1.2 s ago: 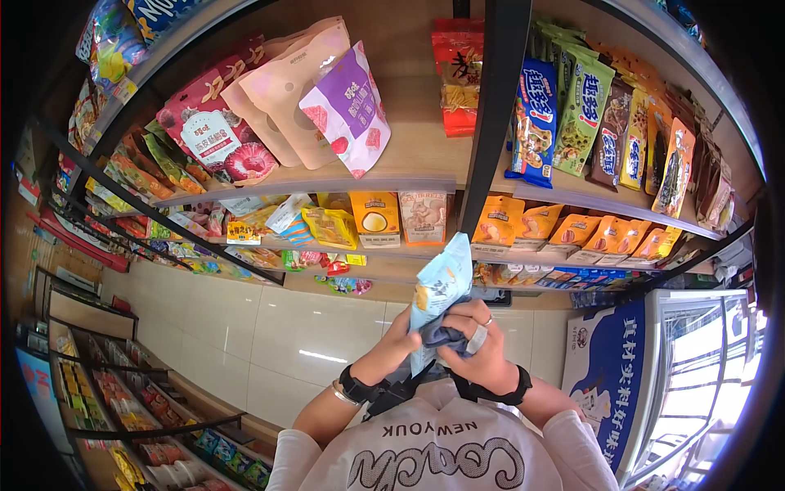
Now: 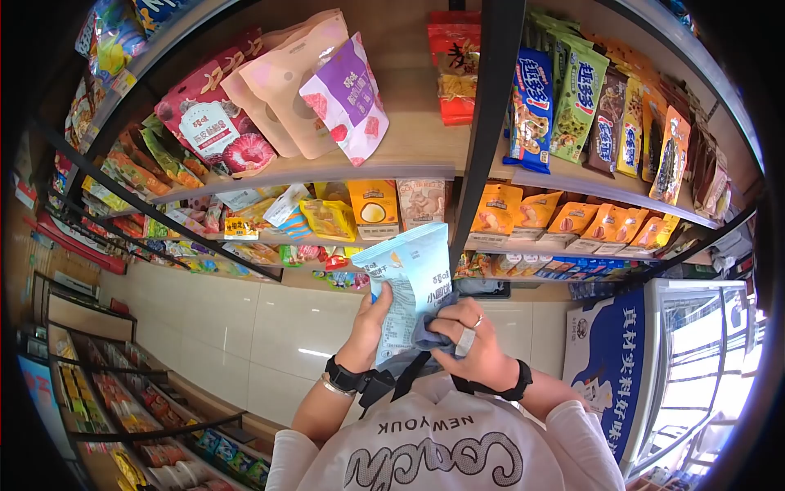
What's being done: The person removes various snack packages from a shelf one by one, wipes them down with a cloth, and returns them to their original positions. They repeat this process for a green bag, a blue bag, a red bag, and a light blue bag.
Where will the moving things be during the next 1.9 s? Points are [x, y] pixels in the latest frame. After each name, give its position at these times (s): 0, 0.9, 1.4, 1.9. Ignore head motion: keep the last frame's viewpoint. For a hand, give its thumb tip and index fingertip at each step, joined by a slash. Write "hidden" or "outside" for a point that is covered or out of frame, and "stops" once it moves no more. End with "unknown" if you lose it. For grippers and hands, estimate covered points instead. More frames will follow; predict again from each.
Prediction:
light blue snack bag: [408, 285] [423, 269] [415, 173] [413, 143]
dark blue-gray cloth: [434, 325] [447, 277] [436, 215] [423, 208]
left hand: [387, 283]/[411, 277] [402, 262]/[425, 256] [392, 162]/[412, 155] [367, 162]/[366, 147]
right hand: [440, 342]/[436, 323] [447, 294]/[445, 273] [407, 243]/[438, 186] [423, 175]/[440, 167]

